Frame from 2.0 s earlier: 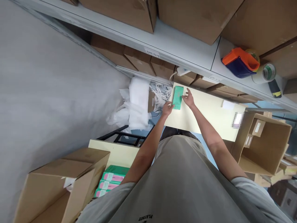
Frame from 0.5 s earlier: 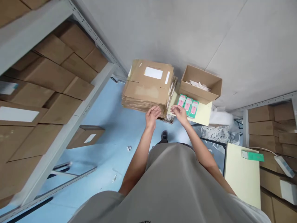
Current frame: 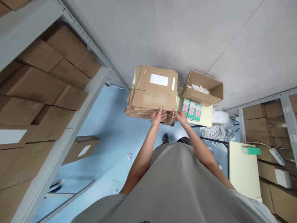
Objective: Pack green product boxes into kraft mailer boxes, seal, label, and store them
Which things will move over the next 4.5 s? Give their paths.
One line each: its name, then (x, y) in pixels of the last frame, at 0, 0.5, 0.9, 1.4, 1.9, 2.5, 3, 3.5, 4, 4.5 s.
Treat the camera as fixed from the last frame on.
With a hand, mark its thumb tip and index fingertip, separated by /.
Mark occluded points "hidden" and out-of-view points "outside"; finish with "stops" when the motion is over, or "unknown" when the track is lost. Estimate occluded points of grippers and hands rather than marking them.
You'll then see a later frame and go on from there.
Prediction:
kraft mailer box with white label: (155, 89) (156, 89) (187, 79) (246, 125) (269, 161) (269, 175) (262, 183) (257, 178) (260, 181) (267, 191)
left hand: (163, 106)/(162, 111) (156, 105)/(157, 107) (176, 101)/(177, 101) (238, 129)/(232, 126) (267, 161)/(261, 155) (274, 163)/(264, 159) (260, 164)/(256, 162) (263, 165)/(261, 162) (266, 169)/(266, 168) (269, 176)/(267, 179)
right hand: (171, 108)/(174, 114) (171, 104)/(174, 110) (195, 118)/(192, 120) (248, 153)/(249, 152) (268, 179)/(265, 182) (285, 214)/outside (274, 210)/(269, 210) (274, 212)/(265, 204) (277, 207)/(276, 207) (283, 213)/(285, 217)

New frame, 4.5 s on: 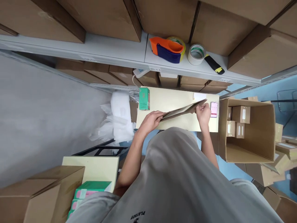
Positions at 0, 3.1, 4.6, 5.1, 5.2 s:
kraft mailer box with white label: (182, 111) (173, 109) (173, 110) (171, 107) (171, 106)
left hand: (162, 117)/(168, 115) (159, 107)/(163, 104) (158, 107)/(161, 106) (157, 103)/(161, 103) (157, 100)/(162, 101)
right hand: (198, 106)/(201, 107) (187, 105)/(182, 105) unknown

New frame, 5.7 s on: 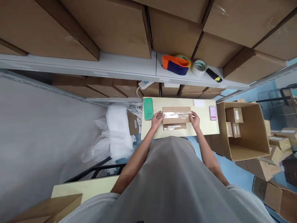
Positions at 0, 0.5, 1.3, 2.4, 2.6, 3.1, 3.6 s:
orange and blue tape dispenser: (176, 64) (176, 64) (175, 63) (187, 110) (184, 114) (185, 117) hidden
left hand: (165, 114)/(162, 111) (164, 111)/(166, 106) (174, 80)/(177, 78) (180, 113)/(178, 106) (182, 107)/(179, 103) (184, 113)/(179, 112) (169, 107)/(165, 109)
right hand: (189, 113)/(190, 111) (189, 111)/(188, 107) (178, 71)/(178, 65) (185, 116)/(181, 111) (184, 122)/(181, 114) (184, 126)/(182, 120) unknown

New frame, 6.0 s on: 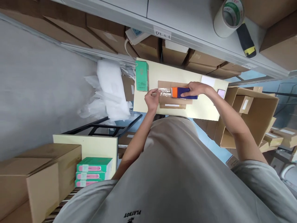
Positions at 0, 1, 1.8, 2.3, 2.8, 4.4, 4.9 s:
kraft mailer box with white label: (174, 95) (175, 97) (177, 98) (178, 96) (178, 96) (180, 91) (175, 89)
orange and blue tape dispenser: hidden (184, 95) (195, 98) (214, 99) hidden (204, 100) (204, 100)
left hand: (160, 90)/(158, 90) (161, 90)/(159, 90) (160, 91)/(160, 91) (159, 91)/(158, 90) (158, 91)/(158, 90) (160, 87)/(160, 85) (156, 99)/(156, 99)

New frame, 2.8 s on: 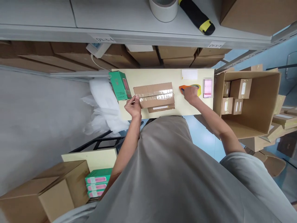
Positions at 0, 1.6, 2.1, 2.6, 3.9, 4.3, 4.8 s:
kraft mailer box with white label: (155, 97) (154, 90) (153, 90) (151, 90) (151, 99) (151, 98) (156, 103)
left hand: (136, 96)/(136, 95) (133, 92)/(133, 90) (138, 105)/(138, 104) (132, 91)/(133, 84) (143, 112)/(146, 103) (140, 109)/(133, 100) (145, 115)/(139, 105)

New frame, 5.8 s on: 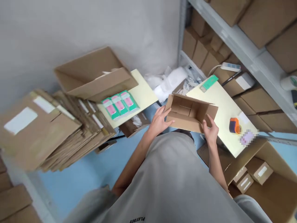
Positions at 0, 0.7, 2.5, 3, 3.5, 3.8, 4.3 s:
kraft mailer box with white label: (190, 114) (104, 113) (85, 96) (84, 96) (82, 99) (83, 97) (83, 96)
white packing paper scrap: hidden hidden hidden (70, 79) (102, 100) (90, 100) (90, 100)
left hand: (173, 121)/(172, 109) (98, 130)/(85, 123) (67, 95)/(69, 90) (64, 94)/(68, 89) (59, 94)/(68, 89) (61, 95)/(68, 89) (62, 95)/(67, 89)
right hand: (204, 120)/(205, 115) (121, 107)/(127, 101) (93, 89)/(91, 89) (62, 74)/(66, 77) (94, 94)/(97, 96) (79, 85)/(77, 82) (77, 85)/(78, 83)

